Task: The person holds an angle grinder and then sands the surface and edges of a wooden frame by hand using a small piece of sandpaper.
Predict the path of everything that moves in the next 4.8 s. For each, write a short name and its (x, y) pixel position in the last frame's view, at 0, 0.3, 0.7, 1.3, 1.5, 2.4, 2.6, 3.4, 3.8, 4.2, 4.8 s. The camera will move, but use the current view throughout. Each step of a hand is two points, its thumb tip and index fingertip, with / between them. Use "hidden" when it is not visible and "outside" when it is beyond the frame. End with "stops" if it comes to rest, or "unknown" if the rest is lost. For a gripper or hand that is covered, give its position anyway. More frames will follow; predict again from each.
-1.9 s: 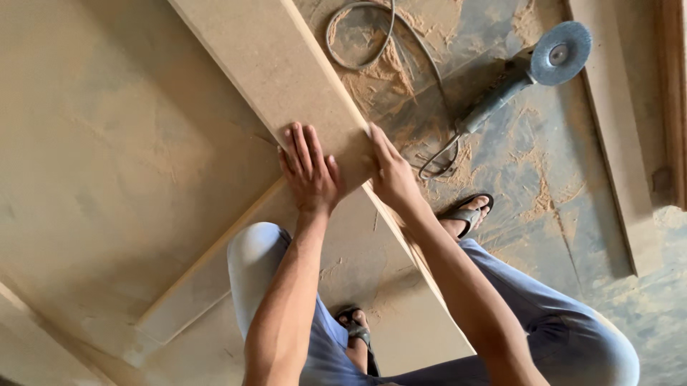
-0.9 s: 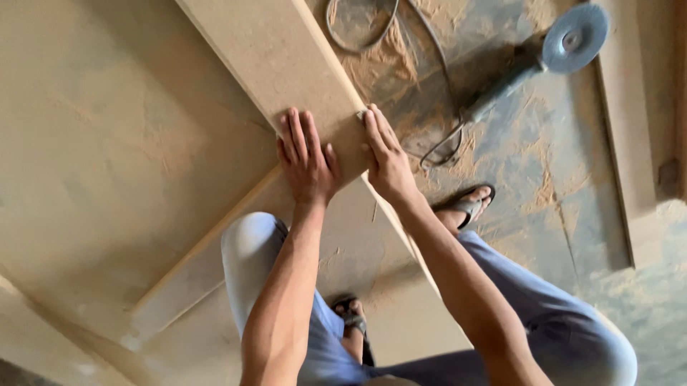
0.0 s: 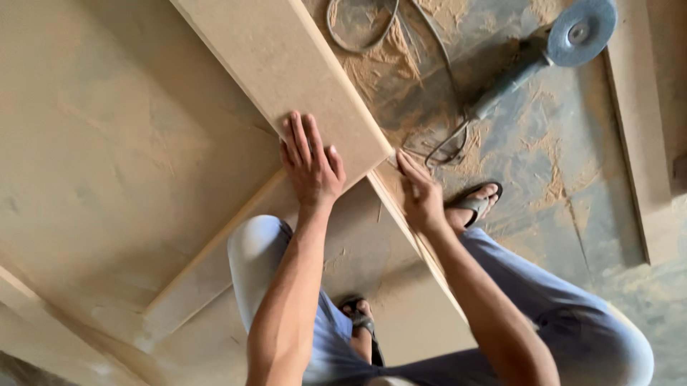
small piece of sandpaper: (394, 161) (368, 125) (370, 123) (361, 101) (304, 22) (316, 39) (369, 112) (370, 98) (375, 104) (366, 105) (369, 110)
left hand: (329, 145)/(304, 114) (324, 145)/(300, 115) (326, 146)/(300, 116) (323, 140)/(296, 115) (322, 144)/(297, 120) (271, 73)/(243, 40) (264, 67)/(237, 33) (259, 63)/(228, 30) (255, 58)/(224, 25) stops
right hand: (401, 169)/(396, 147) (377, 153)/(377, 126) (364, 154)/(378, 115) (331, 138)/(358, 91) (295, 80)/(317, 29) (312, 94)/(330, 48) (339, 133)/(362, 87) (336, 141)/(360, 91) (354, 144)/(375, 98) (360, 137)/(371, 96) (348, 149)/(365, 104)

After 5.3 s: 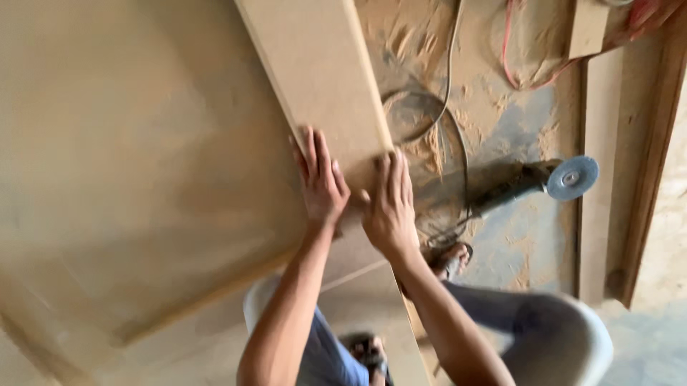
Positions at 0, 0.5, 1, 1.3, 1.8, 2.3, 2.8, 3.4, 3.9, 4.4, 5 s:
small piece of sandpaper: (391, 155) (398, 165) (377, 125) (389, 145) (360, 73) (347, 13) (347, 14) (361, 55) (374, 99) (354, 21) (354, 15)
left hand: (331, 162)/(314, 132) (330, 157)/(315, 127) (328, 160)/(312, 132) (329, 158)/(312, 130) (328, 161)/(311, 132) (327, 157)/(310, 125) (312, 105)/(300, 72) (304, 89)/(292, 54) (303, 85)/(289, 48) (306, 86)/(293, 50) (299, 85)/(289, 47)
right hand: (356, 172)/(383, 136) (371, 178)/(397, 142) (346, 149)/(378, 110) (355, 164)/(389, 123) (335, 112)/(367, 71) (333, 86)/(368, 39) (329, 76)/(362, 33) (341, 102)/(368, 60) (346, 123)/(380, 81) (331, 79)/(369, 37) (327, 64)/(358, 18)

